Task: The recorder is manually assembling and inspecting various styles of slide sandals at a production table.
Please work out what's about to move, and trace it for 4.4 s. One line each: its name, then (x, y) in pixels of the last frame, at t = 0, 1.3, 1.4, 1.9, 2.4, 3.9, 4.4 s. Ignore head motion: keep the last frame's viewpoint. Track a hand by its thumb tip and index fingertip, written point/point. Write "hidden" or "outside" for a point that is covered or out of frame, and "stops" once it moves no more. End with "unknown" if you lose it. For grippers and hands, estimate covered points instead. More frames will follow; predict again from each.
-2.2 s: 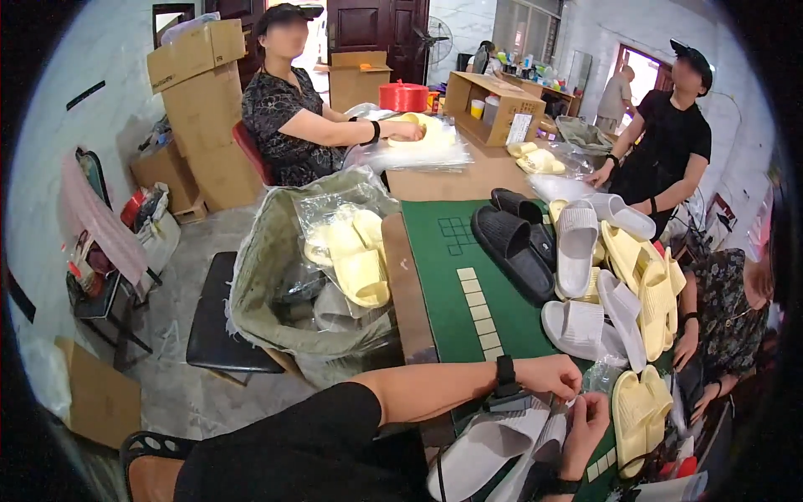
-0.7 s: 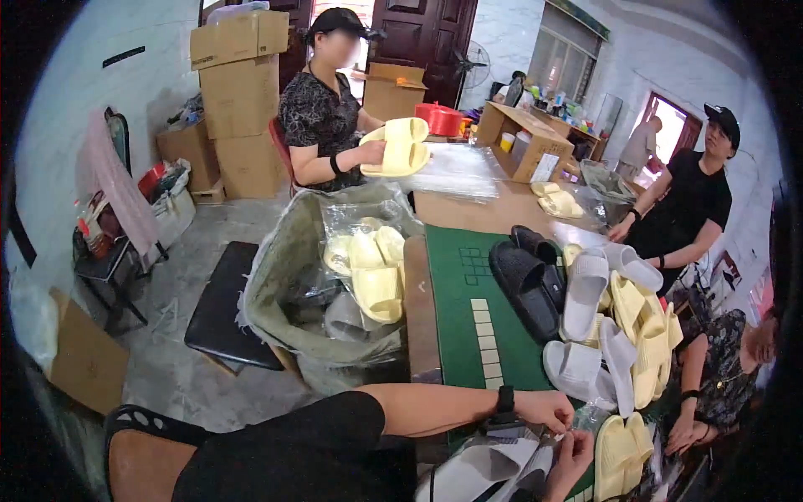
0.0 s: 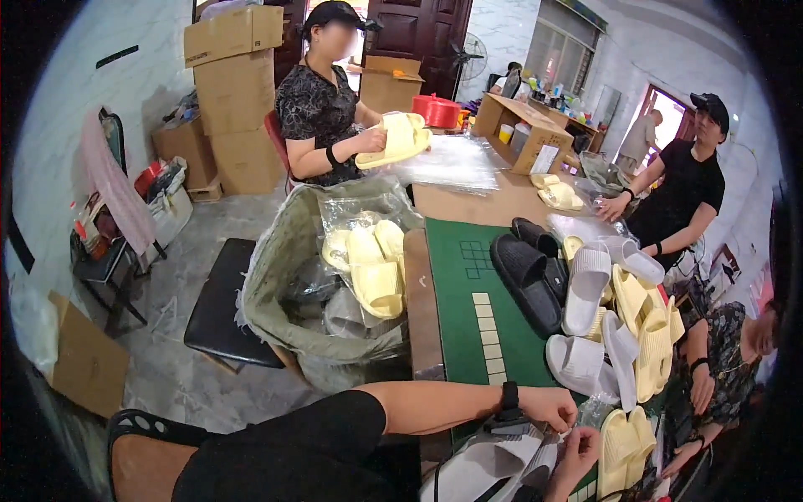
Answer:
left hand: (562, 431)/(560, 430) (551, 421)/(551, 423) (551, 421)/(550, 422) (555, 421)/(553, 422) (556, 422)/(555, 424) (564, 422)/(562, 423) (583, 383)/(581, 387)
right hand: (578, 429)/(576, 435) (562, 426)/(562, 427) (561, 424)/(562, 426) (564, 426)/(565, 427) (565, 427)/(565, 428) (576, 431)/(574, 434) (556, 424)/(580, 401)

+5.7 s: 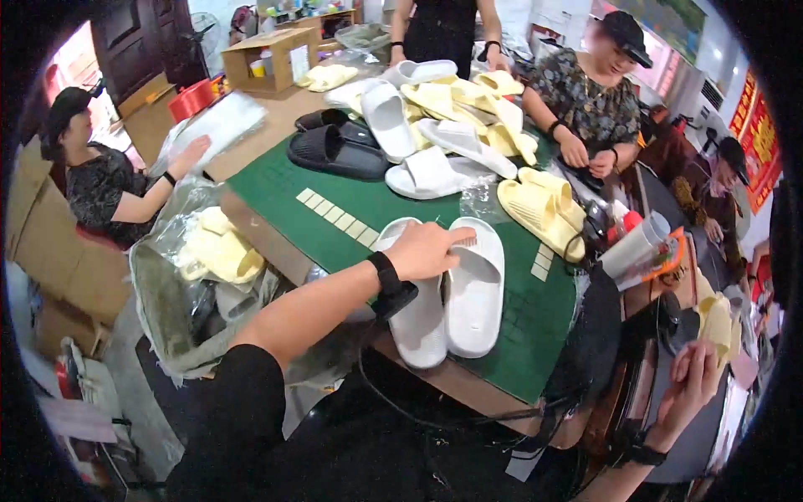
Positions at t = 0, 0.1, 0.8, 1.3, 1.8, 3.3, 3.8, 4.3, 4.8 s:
light grey slide sandal: (414, 301) (395, 278) (325, 184) stops
light grey slide sandal: (474, 286) (450, 264) (354, 144) stops
pale yellow slide sandal: (718, 329) (718, 329) (718, 329) (718, 329) (718, 329) (648, 217) (437, 265) (441, 285) (427, 276)
pale yellow slide sandal: (705, 310) (705, 310) (705, 310) (705, 310) (705, 310) (586, 271) (484, 273) (485, 277) (466, 236)
left hand: (453, 255)/(470, 236) (429, 223)/(446, 204) outside unknown

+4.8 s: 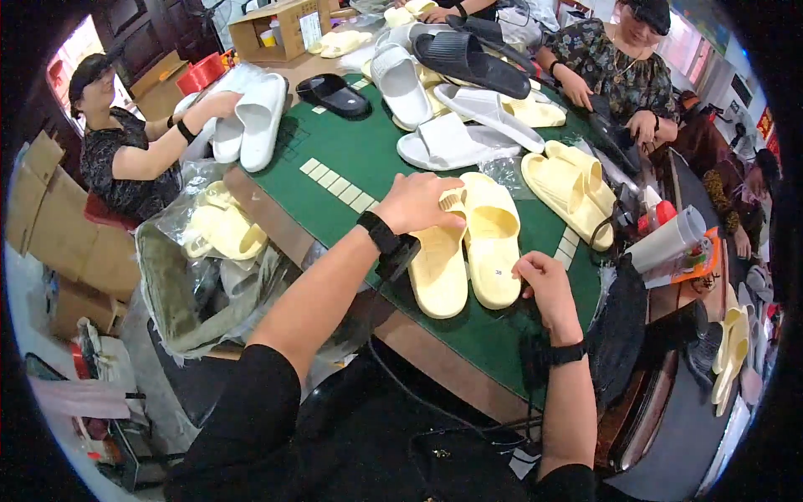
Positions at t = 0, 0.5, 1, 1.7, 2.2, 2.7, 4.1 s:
pale yellow slide sandal: (437, 257) (435, 239) stops
left hand: (460, 226)/(457, 186) (417, 138)/(419, 132) (406, 155)/(412, 151) (422, 159)/(424, 156) (425, 160)/(427, 157) (426, 161)/(428, 158) (356, 122)/(339, 87)
right hand: (521, 264)/(516, 273) (569, 257)/(560, 262) (597, 263)/(596, 266) (578, 254)/(566, 257) (568, 261)/(568, 256) (564, 263)/(565, 264) (563, 259)/(566, 255)

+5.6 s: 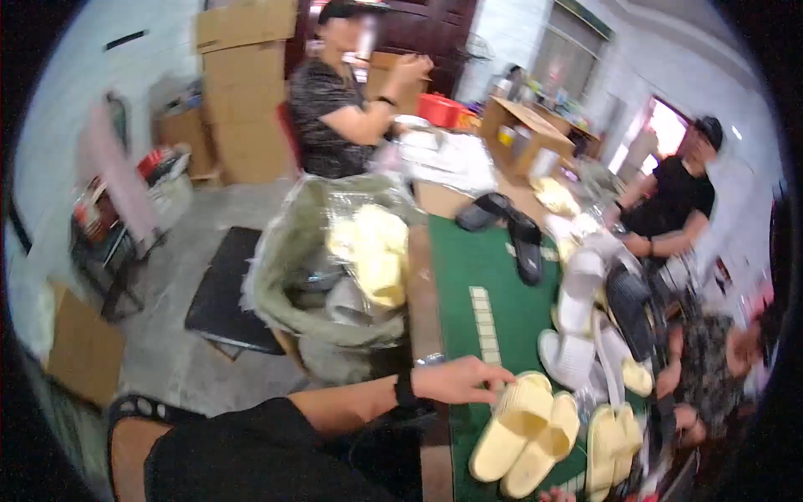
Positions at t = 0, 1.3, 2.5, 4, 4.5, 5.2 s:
thin clear plastic loop fastener: hidden outside (495, 491) (520, 454) (521, 454) (512, 458)
left hand: (494, 400)/(513, 382) (471, 415)/(495, 398) (483, 409)/(498, 400) (549, 398)/(549, 392) (555, 380)/(550, 371) (562, 406)/(561, 404)
right hand: (570, 492)/(565, 491) outside outside (538, 465)/(533, 466) stops

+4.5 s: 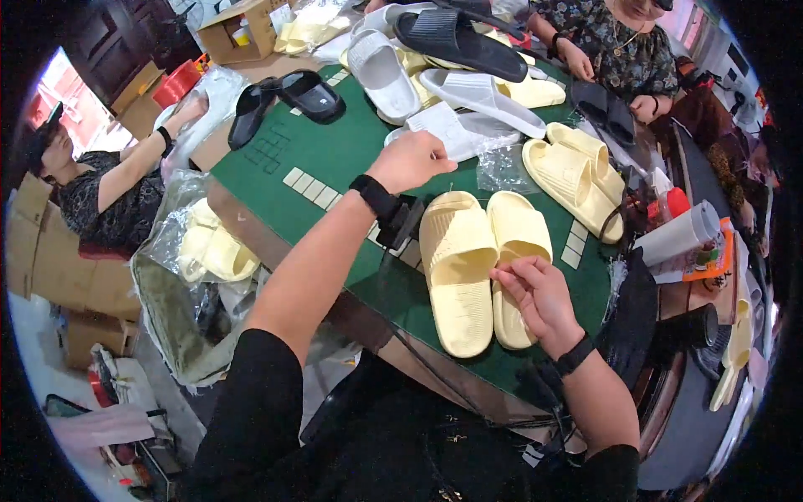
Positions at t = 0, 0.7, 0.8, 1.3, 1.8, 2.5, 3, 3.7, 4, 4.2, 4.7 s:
pale yellow slide sandal: (521, 251) (521, 251) (521, 251) (521, 251) (521, 251) (526, 265) (528, 270) (523, 275) stops
thin clear plastic loop fastener: (492, 267) (488, 277) (492, 277) (496, 267) (500, 254) hidden hidden (490, 208) stops
left hand: (451, 170)/(441, 166) (486, 187)/(483, 185) (492, 185)/(491, 183) (498, 196)/(509, 191) (506, 205)/(526, 205) (504, 215)/(523, 215) (506, 214)/(506, 208) (488, 207)/(495, 198) stops
right hand: (519, 261)/(515, 265) (518, 259)/(511, 263) (519, 258)/(512, 259) (511, 253)/(505, 252) (514, 253)/(510, 250) (527, 258)/(524, 261) (538, 272)/(539, 277) (554, 292)/(541, 297) (552, 286)/(542, 300) (564, 296)/(551, 309) (539, 285)/(528, 295)

